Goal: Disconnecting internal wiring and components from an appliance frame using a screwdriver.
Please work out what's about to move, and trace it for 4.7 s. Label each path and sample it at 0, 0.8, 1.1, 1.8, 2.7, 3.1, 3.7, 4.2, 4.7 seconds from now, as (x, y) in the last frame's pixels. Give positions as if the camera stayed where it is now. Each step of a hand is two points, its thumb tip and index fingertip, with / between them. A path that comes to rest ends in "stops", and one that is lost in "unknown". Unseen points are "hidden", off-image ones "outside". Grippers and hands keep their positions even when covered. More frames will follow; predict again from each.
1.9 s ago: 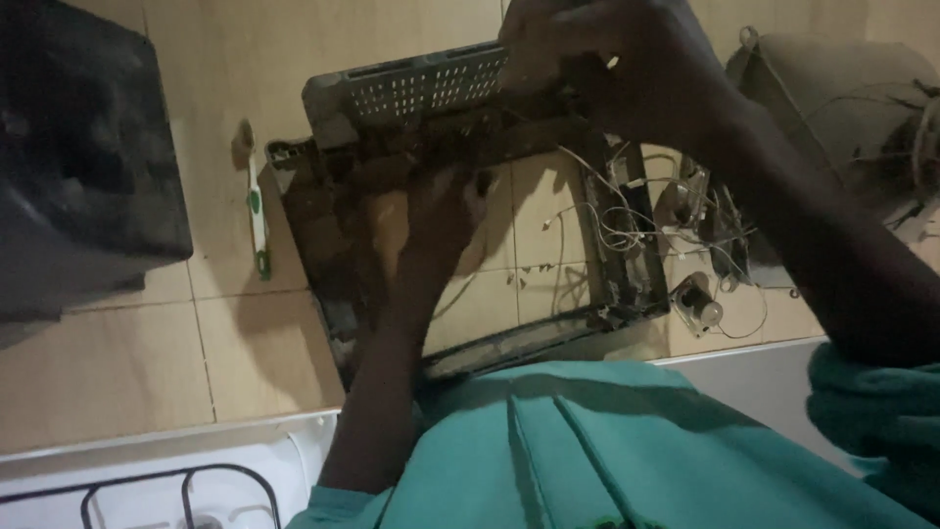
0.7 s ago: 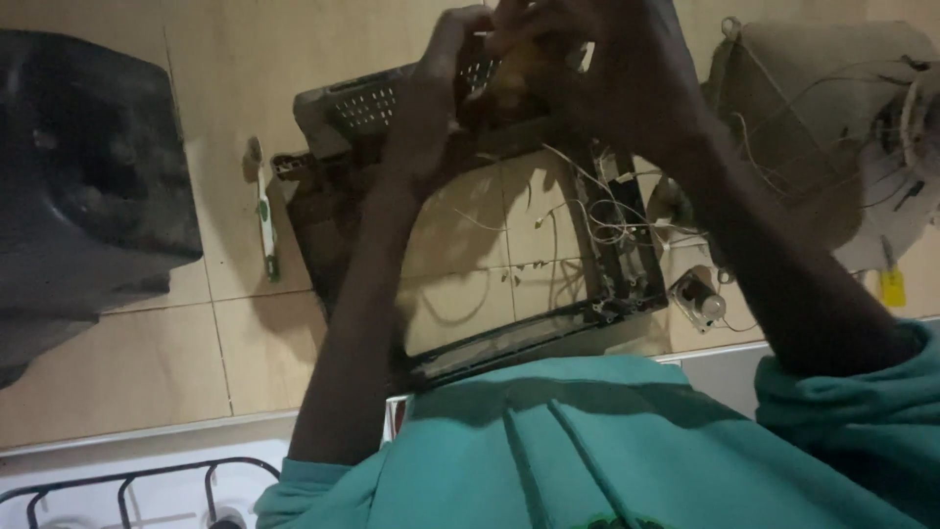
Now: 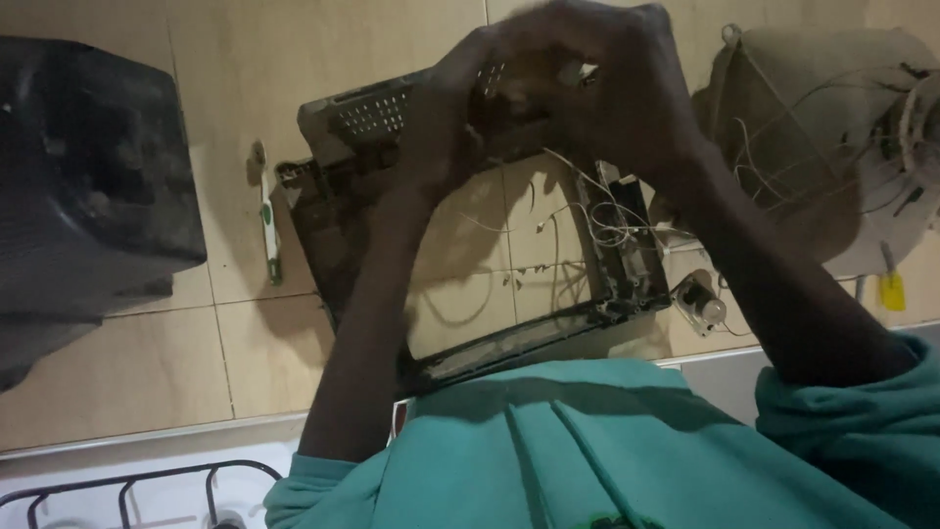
yellow-handled screwdriver: (526, 76) (500, 77) (502, 82) (505, 81) (519, 86) (519, 82) (577, 83) (650, 112) (687, 121)
left hand: (525, 102)/(518, 29) (499, 103)/(508, 61) (527, 100)/(508, 62) (482, 89)/(508, 59) (498, 102)/(503, 60) (530, 107)/(504, 32) (474, 173)/(477, 181) (494, 131)/(490, 143) (518, 152)/(501, 151)
right hand: (506, 68)/(506, 49) (508, 87)/(493, 54) (507, 66)/(504, 50) (511, 75)/(499, 49) (502, 81)/(497, 63) (513, 110)/(499, 69) (589, 80)/(596, 62) (671, 128)/(684, 91) (707, 134)/(727, 102)

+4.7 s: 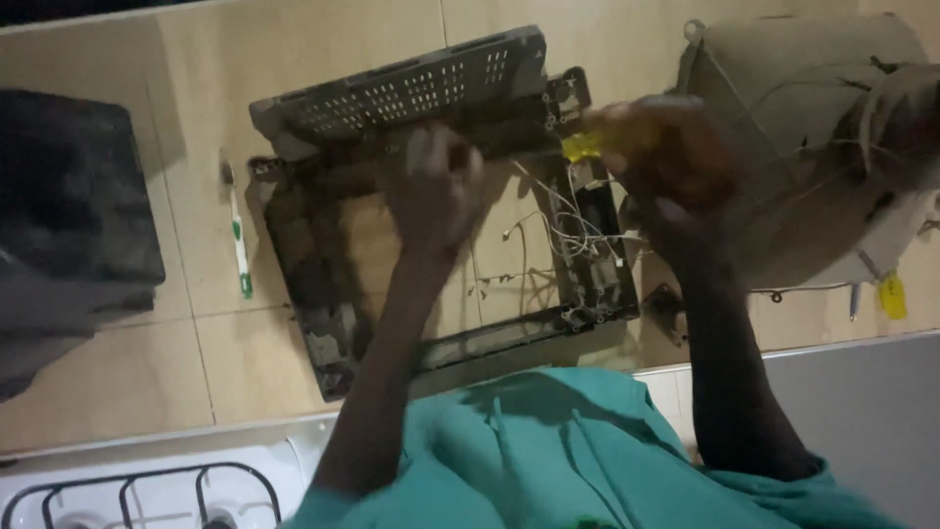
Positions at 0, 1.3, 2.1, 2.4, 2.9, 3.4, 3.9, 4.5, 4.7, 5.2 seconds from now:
yellow-handled screwdriver: (587, 145) (451, 94) (439, 99) (442, 97) (437, 96) (431, 93) (431, 101) (450, 100) (440, 102) (433, 106)
left hand: (472, 166)/(454, 166) (431, 185)/(429, 172) (428, 179)/(431, 178) (431, 176)/(440, 149) (427, 174)/(436, 153) (429, 178)/(435, 167) (408, 116)/(448, 89) (466, 98)/(462, 99) (470, 109)/(433, 106) (462, 108)/(431, 104)
right hand: (611, 158)/(621, 127) (455, 70)/(467, 59) (439, 76)/(453, 63) (443, 76)/(456, 59) (440, 77)/(454, 57) (434, 77)/(428, 70) (435, 85)/(417, 81) (440, 55)/(450, 62) (427, 73)/(426, 82) (416, 133)/(394, 63)

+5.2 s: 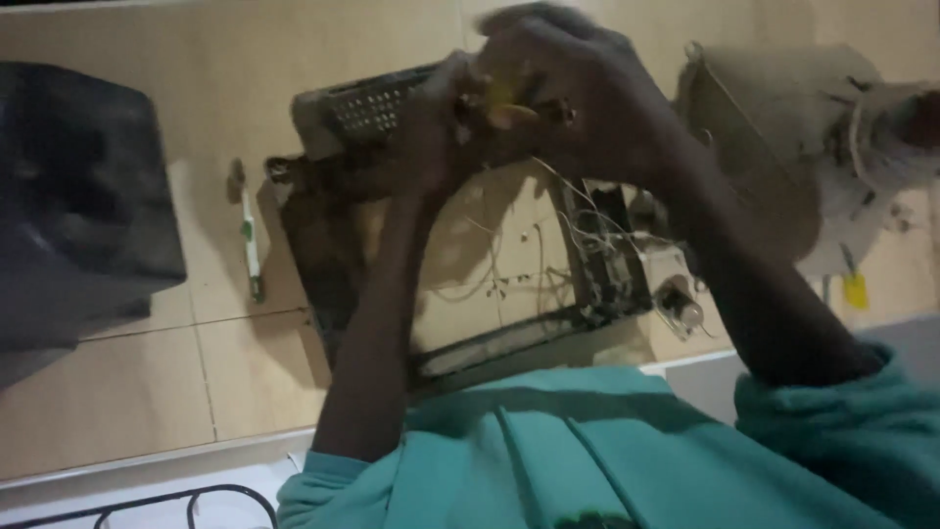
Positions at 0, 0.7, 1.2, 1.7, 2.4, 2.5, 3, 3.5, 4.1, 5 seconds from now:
yellow-handled screwdriver: (502, 97) (503, 95) (503, 90) (496, 103) (497, 108) (493, 102) (516, 88) (617, 94) (715, 237) (650, 197)
left hand: (521, 102)/(489, 97) (517, 106)/(489, 105) (513, 110)/(484, 93) (500, 114)/(483, 102) (490, 110)/(489, 69) (490, 119)/(484, 82) (442, 168)/(450, 151) (459, 155)/(471, 135) (479, 247)/(482, 245) (439, 150)/(448, 151)
right hand: (492, 121)/(486, 49) (486, 91)/(500, 67) (489, 107)/(492, 62) (484, 118)/(487, 65) (486, 118)/(475, 74) (476, 122)/(472, 62) (529, 59)/(525, 46) (650, 71)/(663, 49) (773, 234)/(774, 209) (652, 203)/(683, 192)

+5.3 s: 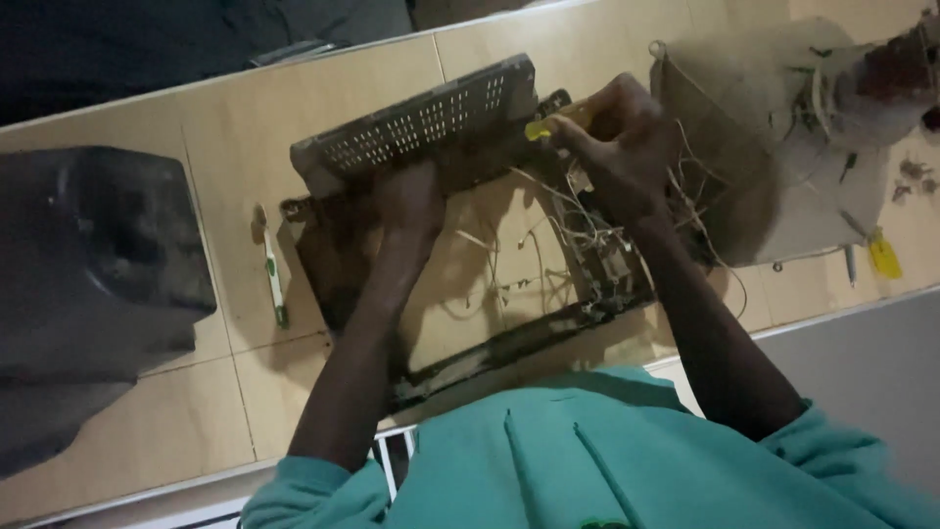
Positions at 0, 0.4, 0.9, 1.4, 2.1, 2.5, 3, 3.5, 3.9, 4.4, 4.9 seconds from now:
yellow-handled screwdriver: (546, 128) (541, 122) (591, 118) (643, 161) (679, 212) (780, 229) (894, 279) (621, 197) (585, 177) (453, 177) (448, 208)
small circuit board with wires: hidden hidden (431, 175) (462, 266) (449, 275) (450, 275) (445, 300) stops
pale ribbon cable: (451, 177) (451, 177) (451, 177) (451, 177) (451, 177) (451, 177) (451, 177) (451, 177) (445, 176) (401, 185) (393, 200)
left hand: (427, 179)/(434, 190) (424, 182)/(430, 163) (414, 193)/(420, 169) (447, 285)/(455, 258) (459, 294)/(437, 276) (465, 297)/(449, 278) (540, 316)/(534, 294) (492, 321)/(479, 308) (384, 296)/(368, 287) (388, 284)/(371, 280) (377, 218)/(341, 195)
right hand: (552, 114)/(583, 113) (567, 104)/(581, 114) (638, 103)/(648, 112) (693, 146)/(709, 153) (737, 203)/(753, 209) (857, 230)/(875, 247) outside (582, 231)/(582, 200) (464, 168)/(475, 172) (435, 189)/(431, 184) (428, 217)/(427, 218)

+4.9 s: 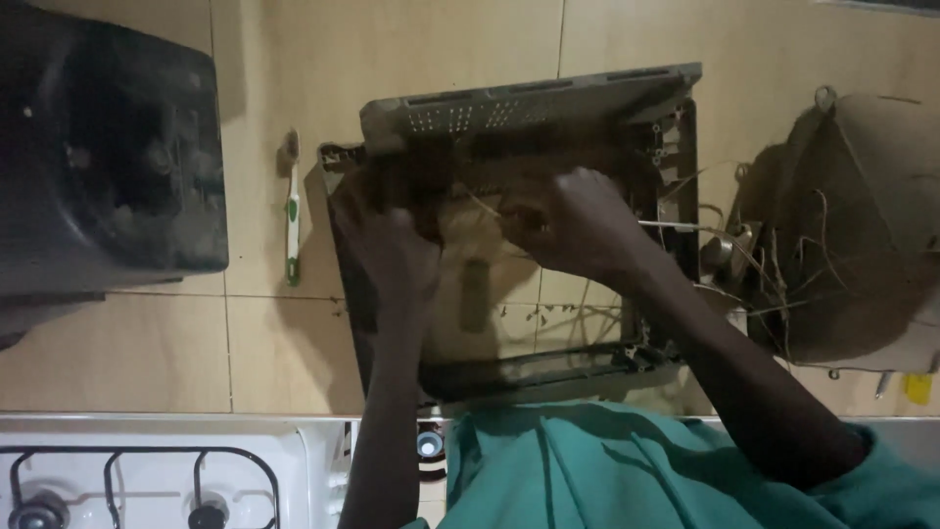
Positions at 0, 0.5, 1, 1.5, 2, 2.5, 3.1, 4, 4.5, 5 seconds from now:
yellow-handled screwdriver: (532, 220) (585, 244) (655, 193) (522, 136) (502, 132) (492, 133) (480, 129) (467, 129) (472, 135) (495, 130)
pale ribbon cable: (479, 201) (498, 195) (517, 188) stops
left hand: (433, 190)/(403, 157) (435, 195)/(402, 159) (393, 240)/(387, 190) (430, 261)/(426, 232) (436, 260)/(425, 224) (437, 258)/(426, 207) (435, 265)/(438, 231) (431, 248)/(427, 209) (444, 189)/(445, 140) (485, 128)/(484, 109)
right hand: (506, 224)/(502, 223) (466, 262)/(467, 251) (639, 137)/(632, 120) (544, 118)/(587, 95) (508, 117)/(552, 98) (500, 110)/(534, 94) (487, 108)/(501, 84) (454, 112)/(466, 97) (457, 187)/(426, 124) (482, 153)/(478, 76)

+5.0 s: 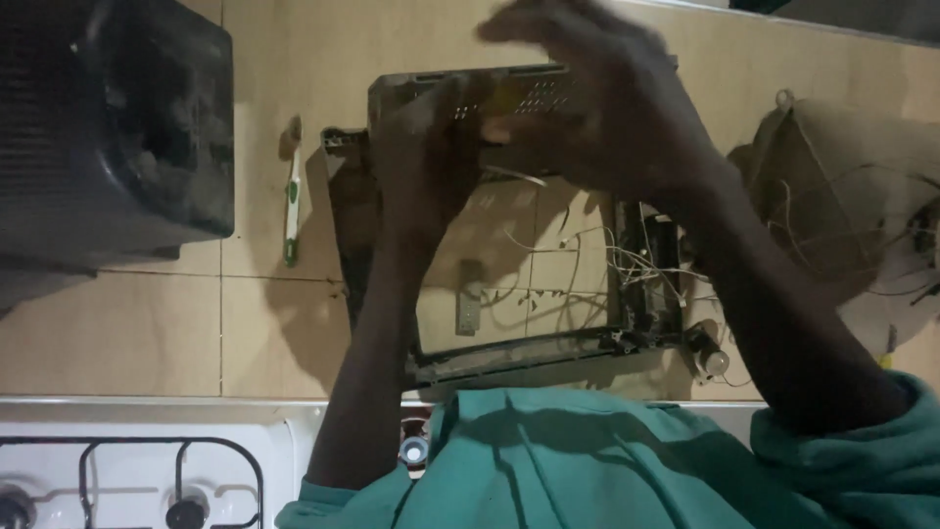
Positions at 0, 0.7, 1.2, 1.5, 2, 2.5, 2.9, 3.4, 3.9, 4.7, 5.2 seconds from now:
yellow-handled screwdriver: (499, 103) (485, 111) (479, 116) (489, 110) (494, 111) (497, 126) (511, 105) (512, 115) (506, 116) (651, 116) (760, 177)
left hand: (490, 104)/(489, 87) (467, 121)/(466, 106) (470, 103)/(481, 75) (496, 102)/(460, 106) (480, 115)/(480, 103) (494, 118)/(504, 104) (485, 130)/(495, 94) (504, 137)/(483, 110) (476, 139)/(489, 99) (442, 162)/(448, 180) (436, 156)/(443, 164)
right hand: (488, 121)/(489, 47) (491, 143)/(457, 81) (474, 146)/(463, 77) (472, 121)/(475, 80) (473, 129)/(485, 72) (514, 137)/(481, 117) (488, 129)/(507, 86) (498, 119)/(505, 92) (495, 140)/(498, 91) (669, 117)/(687, 84) (795, 194)/(821, 163)

